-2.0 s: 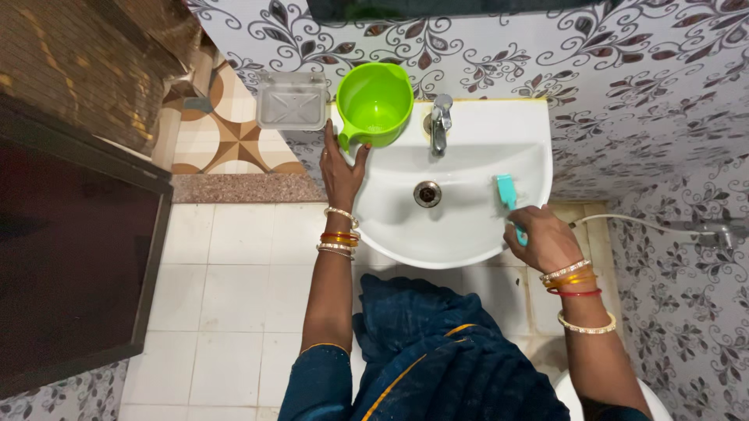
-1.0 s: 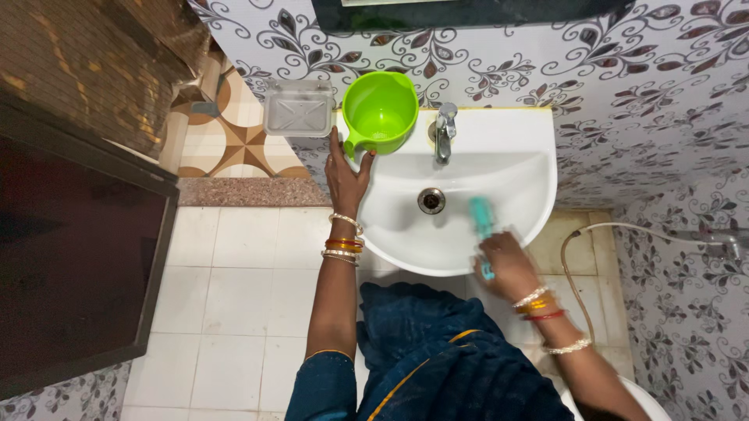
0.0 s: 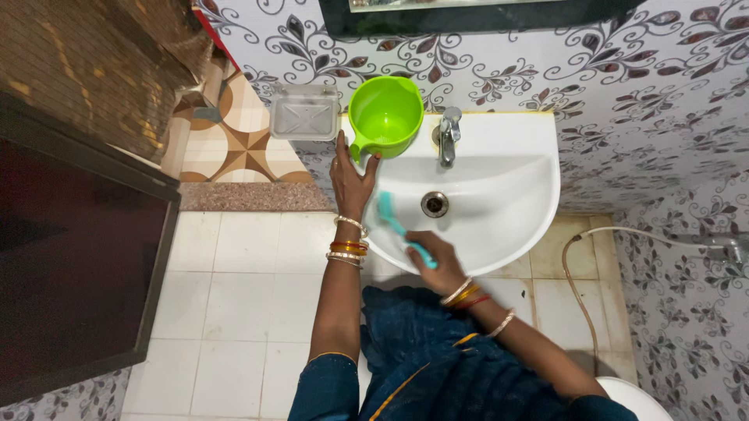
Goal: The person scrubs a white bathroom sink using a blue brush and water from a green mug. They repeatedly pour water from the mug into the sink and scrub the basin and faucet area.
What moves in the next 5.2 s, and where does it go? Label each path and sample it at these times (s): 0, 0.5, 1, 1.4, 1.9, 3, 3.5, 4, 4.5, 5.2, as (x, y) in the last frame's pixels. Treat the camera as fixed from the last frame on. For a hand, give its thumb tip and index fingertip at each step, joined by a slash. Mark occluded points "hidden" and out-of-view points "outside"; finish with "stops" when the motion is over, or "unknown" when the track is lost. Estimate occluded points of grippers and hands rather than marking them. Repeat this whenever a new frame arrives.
turquoise scrub brush: (403, 232) (396, 222) (403, 222) (410, 221) (439, 226) (478, 202) (478, 203) (475, 203) (468, 206) (518, 213)
right hand: (410, 249)/(411, 233) (405, 237)/(404, 223) (408, 244)/(407, 229) (424, 247)/(419, 235) (447, 255)/(443, 243) (496, 229)/(487, 216) (496, 229)/(486, 218) (490, 225)/(484, 216) (485, 227)/(480, 218) (535, 225)/(527, 218)

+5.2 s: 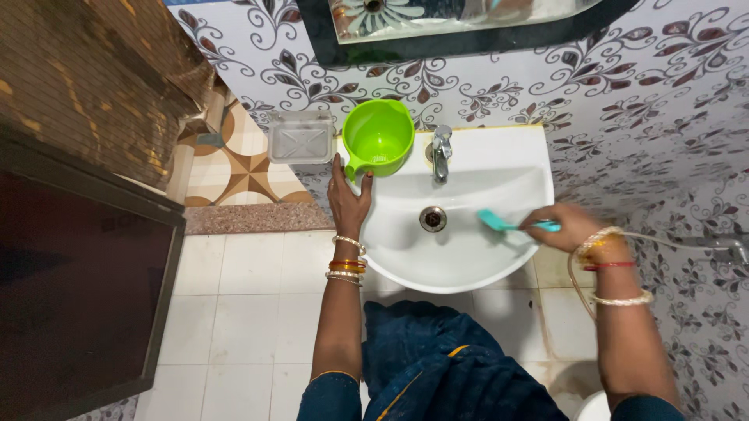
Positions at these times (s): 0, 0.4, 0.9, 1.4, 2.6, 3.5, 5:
turquoise scrub brush: (516, 225) (453, 243) (438, 244) (422, 236) (436, 227) (435, 251) (440, 236)
right hand: (533, 236)/(525, 229) (464, 257)/(459, 248) (445, 255)/(443, 249) (409, 252)/(416, 248) (419, 251)/(427, 244) (432, 258)/(435, 253) (438, 249)/(437, 238)

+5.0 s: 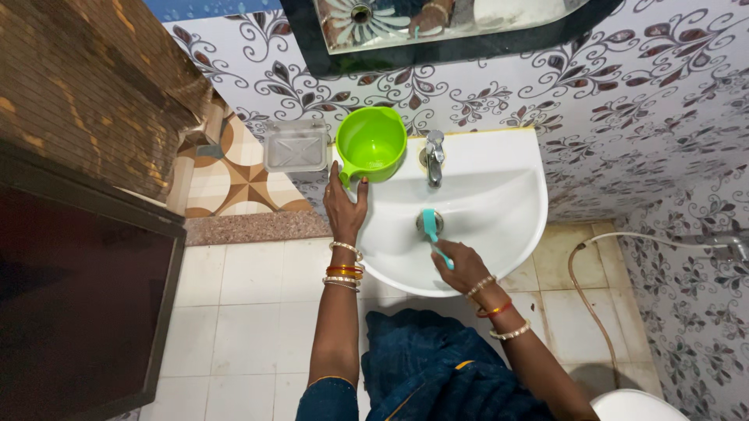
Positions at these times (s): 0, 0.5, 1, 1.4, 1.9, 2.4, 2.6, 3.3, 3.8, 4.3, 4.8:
turquoise scrub brush: (435, 241) (425, 255) (414, 259) (423, 251) (420, 249) (423, 249) (436, 250) (437, 243) (428, 246) (434, 251) (441, 257)
right hand: (433, 254)/(433, 244) (431, 283)/(427, 266) (427, 281)/(422, 265) (423, 277)/(422, 257) (418, 277)/(418, 258) (418, 277)/(418, 259) (438, 275)/(436, 257) (431, 266)/(433, 249) (423, 274)/(425, 253) (435, 275)/(433, 259) (445, 284)/(442, 265)

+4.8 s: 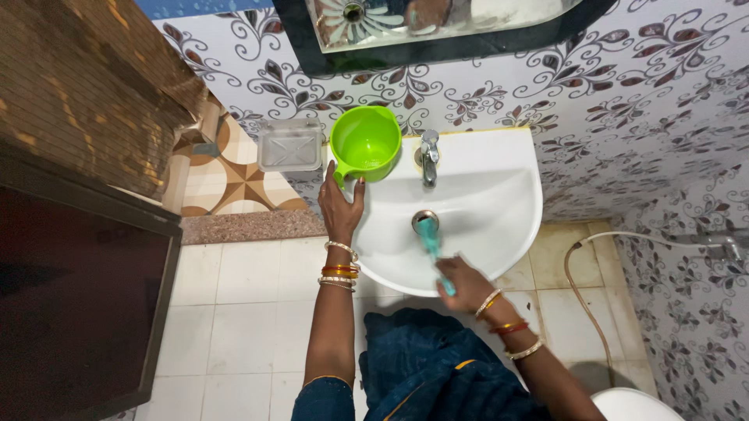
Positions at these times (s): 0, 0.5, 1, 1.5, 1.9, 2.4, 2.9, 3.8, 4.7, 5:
turquoise scrub brush: (435, 256) (440, 265) (459, 277) (406, 261) (421, 257) (400, 255) (394, 250) (463, 227) (399, 219) (479, 209)
right hand: (439, 283)/(437, 264) (440, 287)/(444, 273) (460, 295)/(459, 284) (418, 271)/(413, 262) (424, 271)/(424, 262) (410, 268)/(407, 256) (405, 276)/(400, 261) (475, 241)/(470, 231) (428, 240)/(416, 219) (509, 223)/(491, 206)

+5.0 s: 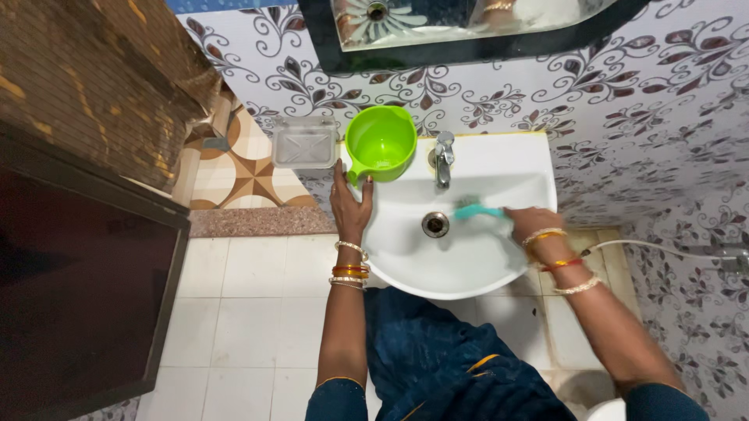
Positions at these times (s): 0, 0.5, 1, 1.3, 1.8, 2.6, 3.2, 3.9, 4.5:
turquoise scrub brush: (494, 213) (411, 221) (495, 213) (404, 224) (476, 219) (488, 219) (499, 214) (450, 220) (402, 225)
right hand: (523, 227)/(505, 210) (432, 236)/(428, 227) (513, 227)/(498, 211) (418, 240)/(414, 230) (494, 226)/(487, 224) (504, 232)/(498, 225) (521, 231)/(516, 223) (470, 234)/(462, 227) (418, 246)/(420, 241)

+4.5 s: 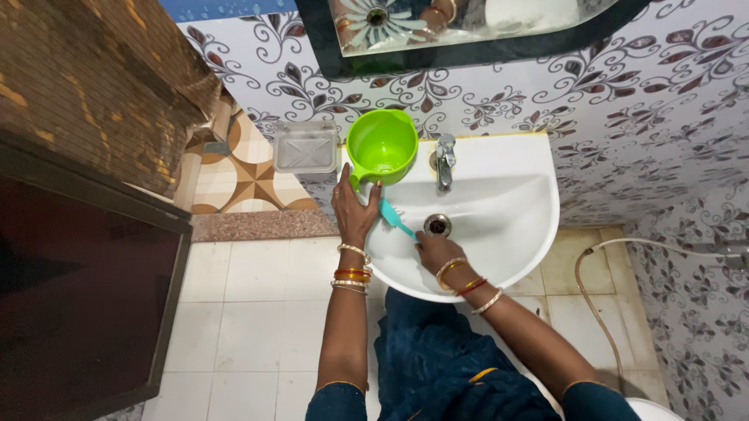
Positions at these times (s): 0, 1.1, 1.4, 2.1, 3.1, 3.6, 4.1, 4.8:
turquoise scrub brush: (404, 228) (496, 220) (440, 239) (446, 242) (403, 246) (439, 245) (493, 227) (476, 240)
right hand: (420, 249)/(422, 244) (516, 243)/(512, 230) (452, 259)/(454, 252) (458, 261)/(460, 251) (418, 266)/(421, 261) (449, 266)/(451, 254) (498, 254)/(502, 244) (488, 274)/(493, 264)

